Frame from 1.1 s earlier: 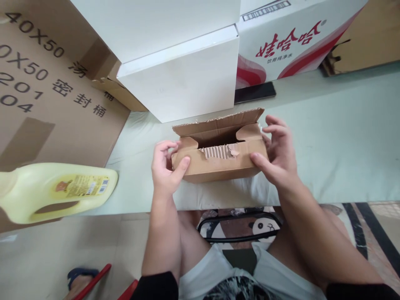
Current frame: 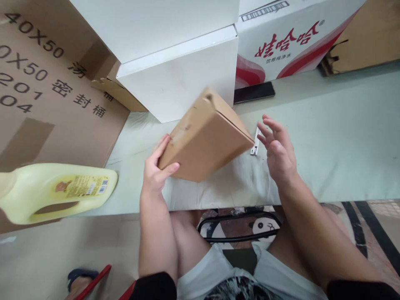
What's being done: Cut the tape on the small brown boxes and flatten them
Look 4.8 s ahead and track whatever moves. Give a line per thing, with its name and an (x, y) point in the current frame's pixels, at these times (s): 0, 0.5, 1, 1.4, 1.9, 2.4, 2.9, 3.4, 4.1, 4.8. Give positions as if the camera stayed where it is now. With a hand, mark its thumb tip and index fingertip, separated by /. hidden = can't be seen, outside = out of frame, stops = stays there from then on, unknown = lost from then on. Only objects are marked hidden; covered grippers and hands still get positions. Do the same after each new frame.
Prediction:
small brown cardboard box: (205, 137) (233, 129) (222, 150) (221, 152) (220, 153) (221, 153) (232, 154) (227, 154) (226, 155) (221, 153)
white utility knife: (256, 142) (256, 142) (256, 142) (257, 137) (258, 138) (302, 128) (304, 147) (265, 159) (266, 166) (273, 133)
left hand: (181, 165)/(172, 139) (204, 155)/(214, 166) (187, 155)/(188, 137) (212, 163)/(219, 150) (211, 163)/(221, 150) (211, 163)/(222, 151) (236, 173)/(237, 152) (241, 176)/(230, 162) (241, 174)/(228, 160) (220, 172)/(215, 155)
right hand: (269, 142)/(260, 119) (268, 152)/(253, 122) (239, 161)/(227, 146) (248, 147)/(248, 136) (264, 143)/(259, 139) (304, 121)/(310, 126) (312, 146)/(289, 139) (248, 158)/(246, 154) (249, 159)/(251, 168) (265, 143)/(265, 128)

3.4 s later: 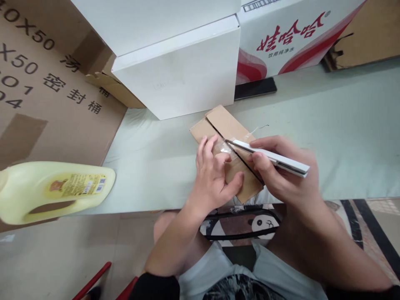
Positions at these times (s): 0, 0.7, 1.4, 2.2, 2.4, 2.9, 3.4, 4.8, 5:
small brown cardboard box: (227, 152) (227, 152) (222, 150) (222, 130) (229, 135) (218, 131) (216, 134) (219, 157) (213, 157)
white utility knife: (269, 157) (270, 164) (274, 130) hidden hidden hidden hidden (251, 132) (251, 132)
left hand: (243, 174)/(231, 160) (242, 173)/(229, 157) (221, 170)/(216, 153) (179, 149)/(179, 147) unknown
right hand: (250, 156)/(248, 151) (252, 156)/(253, 166) (266, 141)/(266, 125) (251, 152)/(242, 135) (247, 153)/(250, 139) (247, 148)/(250, 145) (248, 148)/(249, 145) (262, 142)/(253, 142) (254, 149)/(253, 157)

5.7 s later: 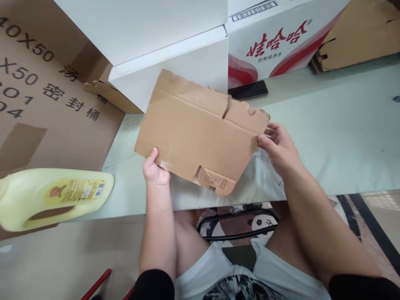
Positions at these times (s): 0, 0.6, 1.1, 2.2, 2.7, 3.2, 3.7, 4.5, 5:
small brown cardboard box: (201, 132) outside (341, 44) stops
small brown cardboard box: (110, 92) (110, 92) (110, 92) (108, 85) (97, 132) (178, 163) (195, 161) (200, 159) (195, 156)
left hand: (157, 146)/(160, 142) (185, 145)/(185, 149) (185, 142)/(182, 151) (129, 145)/(130, 158) (74, 177)/(87, 188) (157, 141)/(140, 126) (187, 142)/(160, 119) (170, 143)/(159, 125) (165, 147)/(158, 125)
right hand: (254, 138)/(256, 129) outside unknown

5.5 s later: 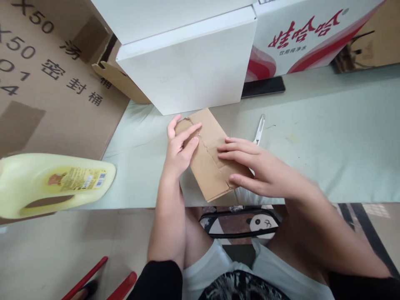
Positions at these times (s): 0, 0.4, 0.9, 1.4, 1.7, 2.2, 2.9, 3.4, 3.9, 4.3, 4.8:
small brown cardboard box: (212, 154) (195, 147) (226, 133) (235, 146) (229, 146) (229, 147) (236, 146) (238, 144) (235, 145) (238, 146) (232, 140)
white utility knife: (259, 130) (259, 130) (259, 130) (259, 130) (259, 130) (252, 129) (296, 93) (286, 141) (264, 153) (321, 179) (279, 125)
left hand: (197, 136)/(198, 127) (147, 128)/(157, 120) (184, 138)/(206, 152) (199, 136)/(199, 140) (214, 152)/(219, 138) (218, 151)/(222, 140) (221, 152)/(218, 129) (234, 153)/(222, 127) (234, 152)/(224, 129) (230, 151)/(225, 131) unknown
right hand: (229, 177)/(216, 159) (241, 164)/(226, 136) (272, 143)/(268, 96) (245, 139)/(244, 125) (247, 135)/(239, 123) (259, 140)/(253, 136) (280, 125)/(290, 102) (275, 141)/(279, 129) (256, 155)/(259, 157) (292, 170)/(297, 174) (268, 138)/(267, 125)

